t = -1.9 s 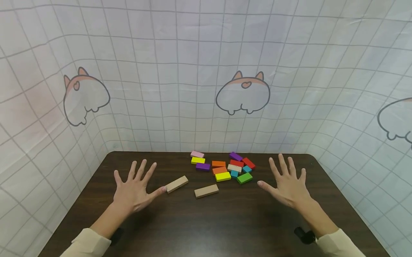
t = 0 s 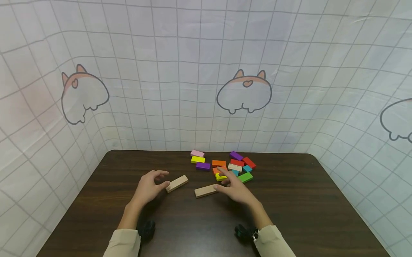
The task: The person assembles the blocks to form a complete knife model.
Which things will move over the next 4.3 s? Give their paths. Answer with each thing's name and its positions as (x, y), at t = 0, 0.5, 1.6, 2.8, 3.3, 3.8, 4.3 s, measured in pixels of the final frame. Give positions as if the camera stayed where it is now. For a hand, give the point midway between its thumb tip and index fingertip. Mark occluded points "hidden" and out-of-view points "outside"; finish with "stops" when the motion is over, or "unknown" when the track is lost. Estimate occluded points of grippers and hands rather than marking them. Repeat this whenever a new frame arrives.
long plain wooden block: (176, 183) (176, 184) (176, 188) (181, 191) stops
left hand: (170, 176) (171, 181) (170, 187) (175, 188) stops
right hand: (214, 174) (212, 183) (216, 191) (214, 191) stops

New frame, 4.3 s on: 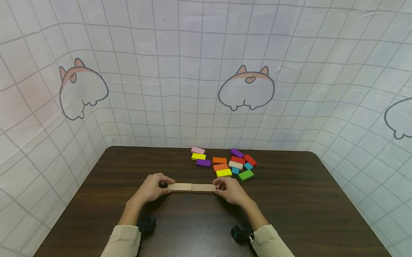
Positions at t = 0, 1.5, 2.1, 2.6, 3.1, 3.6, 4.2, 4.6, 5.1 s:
green block: (246, 175) (246, 175) (244, 176) (244, 179) (242, 184) (236, 189) (229, 188) (224, 188) (224, 188)
right hand: (213, 186) (248, 169) (246, 172) (247, 176) (245, 182) (240, 187) (233, 187) (229, 187) (228, 187)

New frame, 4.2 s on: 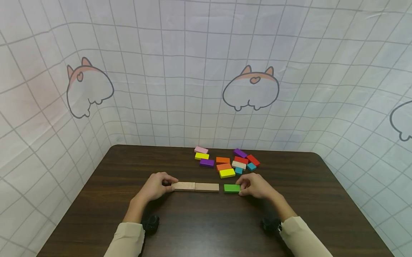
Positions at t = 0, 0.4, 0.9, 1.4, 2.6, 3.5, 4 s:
yellow block: (227, 173) (227, 173) (227, 173) (227, 173) (227, 174) (233, 174) (244, 180)
right hand: (236, 187) (232, 187) (231, 187) (231, 187) (230, 172) (234, 173) (246, 180)

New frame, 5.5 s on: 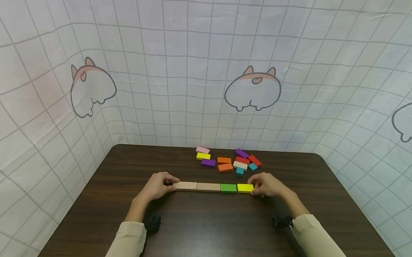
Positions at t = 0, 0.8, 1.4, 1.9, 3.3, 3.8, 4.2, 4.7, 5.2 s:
red block: (255, 160) (255, 160) (255, 160) (255, 160) (257, 160) (258, 161) (262, 163) (267, 171) (268, 180)
right hand: (247, 187) (246, 187) (247, 184) (256, 165) (259, 161) (260, 162) (263, 163) (268, 170) (269, 178)

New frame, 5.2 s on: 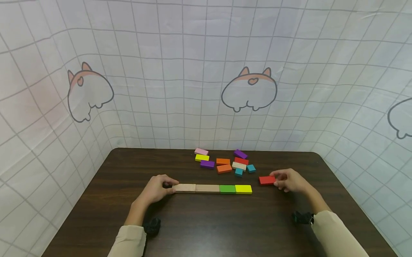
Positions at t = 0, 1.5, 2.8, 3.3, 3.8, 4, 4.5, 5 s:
red block: (267, 180) (260, 188) stops
right hand: (268, 178) (260, 187) (260, 181) (252, 165) (244, 161) stops

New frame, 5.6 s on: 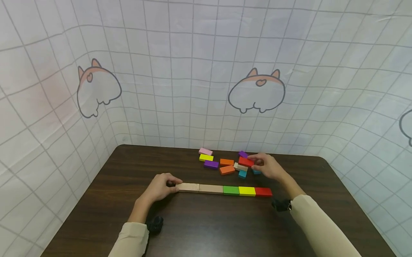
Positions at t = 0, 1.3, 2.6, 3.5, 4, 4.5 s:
red block: (247, 163) (226, 202) (220, 201) (217, 197) stops
right hand: (247, 161) (229, 198) (224, 198) (220, 195) stops

